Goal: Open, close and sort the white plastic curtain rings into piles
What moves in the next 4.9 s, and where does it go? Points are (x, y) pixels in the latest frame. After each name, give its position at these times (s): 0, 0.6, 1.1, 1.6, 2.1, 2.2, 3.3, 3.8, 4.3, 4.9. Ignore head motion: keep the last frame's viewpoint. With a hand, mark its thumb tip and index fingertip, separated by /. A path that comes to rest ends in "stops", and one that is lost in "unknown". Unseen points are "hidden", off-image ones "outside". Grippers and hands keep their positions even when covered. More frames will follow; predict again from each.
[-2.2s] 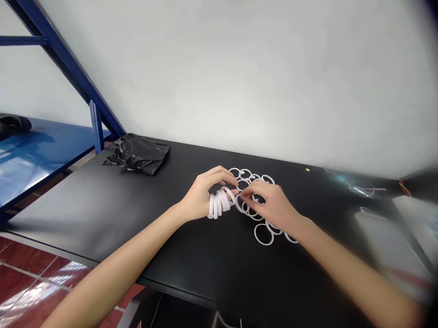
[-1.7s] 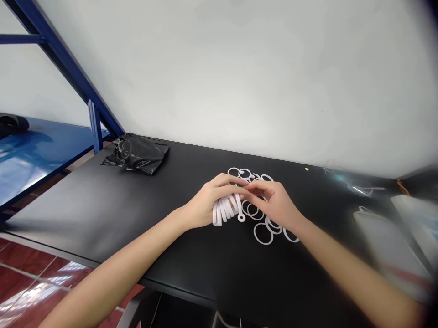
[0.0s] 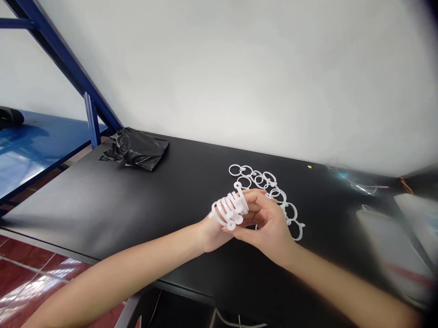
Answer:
bunch of white curtain rings: (229, 209) (243, 219) (238, 217) (238, 211) (237, 212) (237, 209) (233, 216) (234, 214) (234, 209) (239, 203)
left hand: (255, 207)/(269, 197) (243, 223)/(246, 216) (248, 224)/(238, 217) (240, 219)/(241, 214) (238, 213)/(239, 212) (237, 210)/(238, 208) (249, 222)/(250, 219) (243, 218)/(245, 210) (242, 214)/(249, 200) (233, 205)/(244, 195)
right hand: (222, 232)/(232, 211) (230, 229)/(233, 240) (231, 213)/(223, 235) (225, 233)/(227, 234) (239, 210)/(234, 234) (240, 212)/(242, 223) (244, 230)/(245, 252) (246, 210)/(245, 242) (228, 230)/(231, 227) (235, 215)/(231, 227)

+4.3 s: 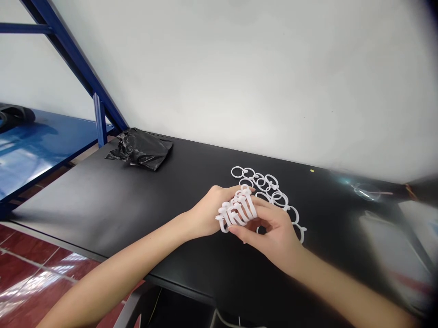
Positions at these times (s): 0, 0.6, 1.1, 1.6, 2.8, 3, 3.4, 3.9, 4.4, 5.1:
bunch of white curtain rings: (236, 210) (241, 204) (248, 201) (247, 202) (258, 213) (256, 210) (224, 174) (206, 178) (212, 168) (198, 174)
left hand: (244, 215)/(251, 202) (235, 206)/(246, 197) (235, 197)/(230, 207) (236, 196)/(233, 207) (238, 205)/(243, 214) (239, 206)/(246, 210) (199, 153)/(206, 150) (204, 155)/(207, 152) (215, 177)/(219, 173) (246, 182)/(245, 173)
right hand: (229, 230)/(233, 228) (237, 216)/(233, 228) (243, 206)/(239, 229) (247, 201)/(240, 224) (249, 216)/(248, 241) (249, 215)/(248, 243) (213, 177)/(227, 194) (215, 180)/(216, 177) (274, 172)/(271, 172) (266, 182)/(254, 175)

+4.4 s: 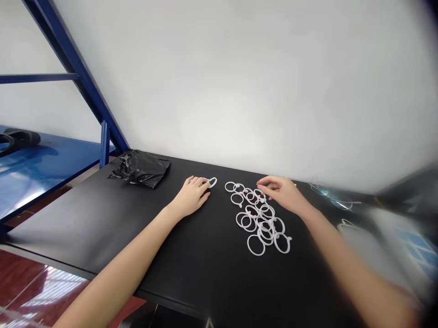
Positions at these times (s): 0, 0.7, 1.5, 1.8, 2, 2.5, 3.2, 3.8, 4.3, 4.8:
bunch of white curtain rings: (206, 184) (193, 190) stops
bunch of white curtain rings: hidden hidden (230, 200) (229, 202) (227, 202) (231, 197) (237, 205) (240, 199) (240, 198) (238, 202)
small bunch of white curtain rings: hidden hidden (249, 197) (245, 194) (243, 196) (249, 195) (242, 204) hidden hidden hidden
left hand: (209, 192)/(212, 188) (236, 195)/(235, 188) (229, 199)/(235, 190) (230, 200)/(229, 189) (232, 200)/(230, 194) (233, 203)/(236, 188) (238, 200)/(244, 191) (230, 193)/(244, 182) (224, 183)/(245, 186) (230, 184)/(245, 188)
right hand: (258, 186)/(257, 186) (254, 196)/(243, 190) (253, 197)/(250, 197) (250, 192)/(249, 192) (245, 195)/(245, 194) (251, 194)/(245, 195) (248, 200)/(243, 197) (238, 213)/(234, 202) (248, 212)/(240, 198) (262, 185)/(263, 187)

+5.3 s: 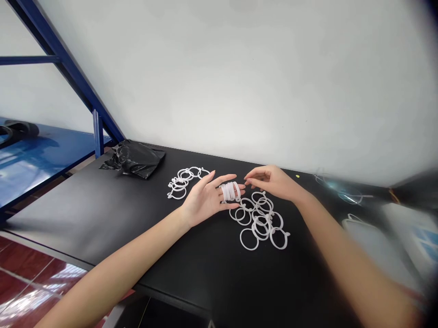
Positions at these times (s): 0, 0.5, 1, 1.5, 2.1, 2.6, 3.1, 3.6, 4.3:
bunch of white curtain rings: (230, 192) (230, 192) (227, 192) (227, 192) (228, 189) (237, 197) (237, 195) (238, 192) (226, 208)
white curtain ring: (259, 198) (253, 181) (234, 191) hidden hidden hidden hidden hidden hidden
left hand: (216, 171)/(237, 176) (219, 173)/(238, 178) (215, 170)/(238, 182) (219, 173)/(238, 184) (243, 220)/(251, 206) (244, 237)/(254, 220) (247, 216)/(244, 218) (235, 198)/(234, 179) (239, 211)/(238, 226)
right hand: (249, 182)/(245, 183) (251, 180)/(253, 182) (237, 184)/(237, 187) (236, 186)/(234, 189) (235, 177)/(224, 194) (225, 190)/(222, 180) (229, 180)/(226, 180) (233, 178)/(229, 177) (214, 196)/(209, 196)

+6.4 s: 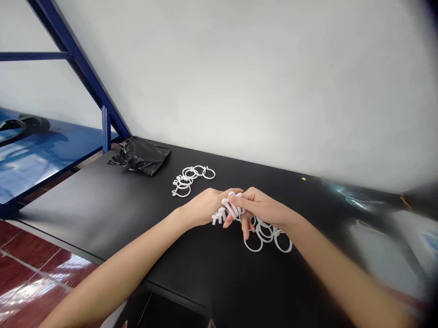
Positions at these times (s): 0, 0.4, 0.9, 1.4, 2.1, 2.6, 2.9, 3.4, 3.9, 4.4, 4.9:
bunch of white curtain rings: (228, 209) (222, 204) (224, 195) (231, 188) (238, 191) (235, 188) (234, 188) (239, 186) (230, 191) (236, 184) (240, 182)
left hand: (229, 209)/(241, 193) (227, 206)/(231, 199) (235, 201)/(236, 198) (228, 192)/(228, 196) (227, 200)/(223, 213) (224, 189)/(218, 197) (221, 192)/(221, 200) (232, 187)/(227, 198) (230, 199)/(233, 187) (224, 186)/(220, 195) (225, 185)/(222, 199)
right hand: (229, 196)/(228, 225) (226, 197)/(232, 222) (227, 196)/(228, 210) (222, 201)/(223, 197) (231, 197)/(229, 216) (232, 185)/(228, 207) (228, 190)/(228, 209) (235, 184)/(234, 204) (216, 204)/(218, 206) (226, 187)/(228, 200) (230, 184)/(231, 200)

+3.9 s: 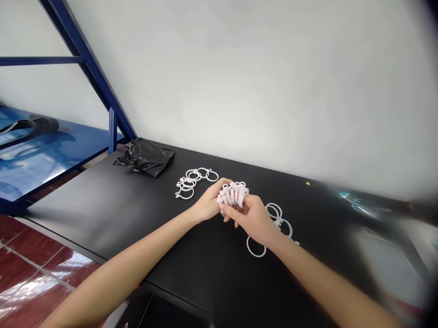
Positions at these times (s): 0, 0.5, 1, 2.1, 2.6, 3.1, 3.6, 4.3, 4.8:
bunch of white curtain rings: (233, 194) (239, 188) (243, 185) (204, 178) stops
white curtain ring: hidden hidden hidden hidden (253, 211) (253, 209) (232, 206) (229, 205) (237, 198)
small bunch of white curtain rings: hidden hidden hidden hidden (270, 213) (274, 210) (271, 213) (256, 209) (267, 201)
left hand: (233, 202)/(236, 190) (227, 190)/(223, 198) (228, 188)/(225, 203) (230, 201)/(228, 197) (235, 203)/(235, 202) (240, 216)/(257, 212) (234, 206)/(237, 201) (239, 191)/(239, 190) (239, 188)/(243, 183)
right hand: (219, 208)/(221, 210) (229, 191)/(231, 203) (234, 188)/(234, 204) (204, 181)/(205, 179) (274, 215)/(271, 210) (280, 211)/(279, 205) (266, 209)/(267, 212) (255, 208)/(255, 207) (256, 201)/(261, 198)

